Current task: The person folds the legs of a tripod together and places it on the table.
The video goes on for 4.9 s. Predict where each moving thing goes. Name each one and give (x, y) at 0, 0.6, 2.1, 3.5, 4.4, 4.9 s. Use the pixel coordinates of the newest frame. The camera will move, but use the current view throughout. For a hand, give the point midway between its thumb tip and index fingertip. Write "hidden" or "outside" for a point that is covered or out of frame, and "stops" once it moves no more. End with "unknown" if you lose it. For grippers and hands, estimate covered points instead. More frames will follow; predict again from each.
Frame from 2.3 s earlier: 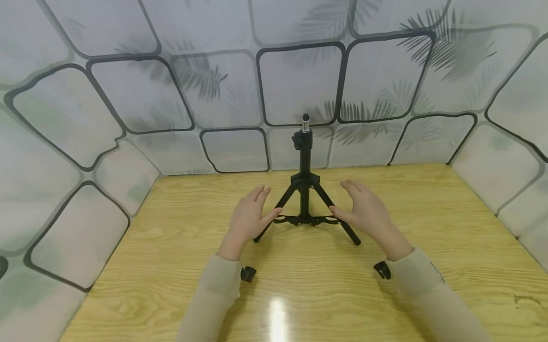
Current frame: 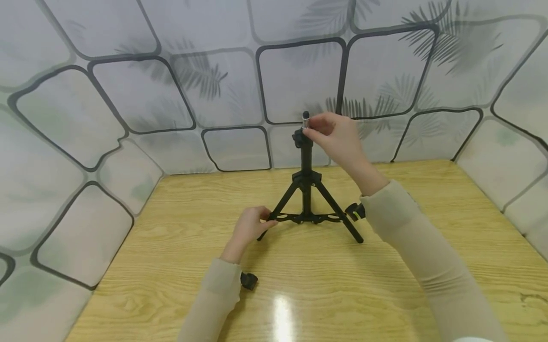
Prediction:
left hand: (276, 220) (278, 218) (288, 209) (301, 201) stops
right hand: (305, 128) (306, 130) (306, 132) (304, 133) (325, 152) (325, 183)

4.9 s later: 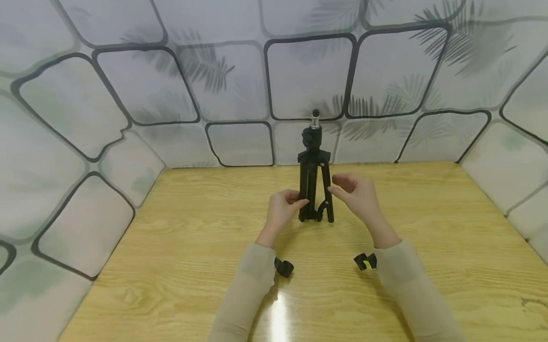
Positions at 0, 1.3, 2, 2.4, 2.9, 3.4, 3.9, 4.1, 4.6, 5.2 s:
right hand: (330, 182) (324, 192) (320, 191) (320, 192) (318, 195) (313, 199) (324, 193) (327, 190) (331, 185) (324, 187)

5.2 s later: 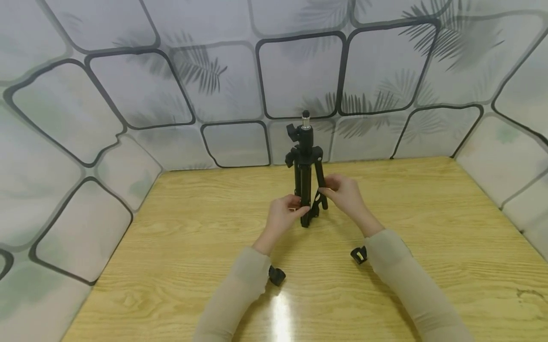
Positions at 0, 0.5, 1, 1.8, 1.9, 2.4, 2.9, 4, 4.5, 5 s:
black folding tripod: (306, 174) (304, 171) (305, 169) (307, 172) (307, 172) (308, 171) (308, 171) (307, 171) (301, 176) (302, 193)
left hand: (306, 203) (302, 198) (296, 192) (298, 195) (298, 194) (300, 195) (300, 195) (304, 116) (254, 152) (249, 187)
right hand: (319, 185) (320, 186) (318, 193) (315, 194) (315, 194) (315, 203) (312, 211) (317, 211) (343, 196) (351, 193)

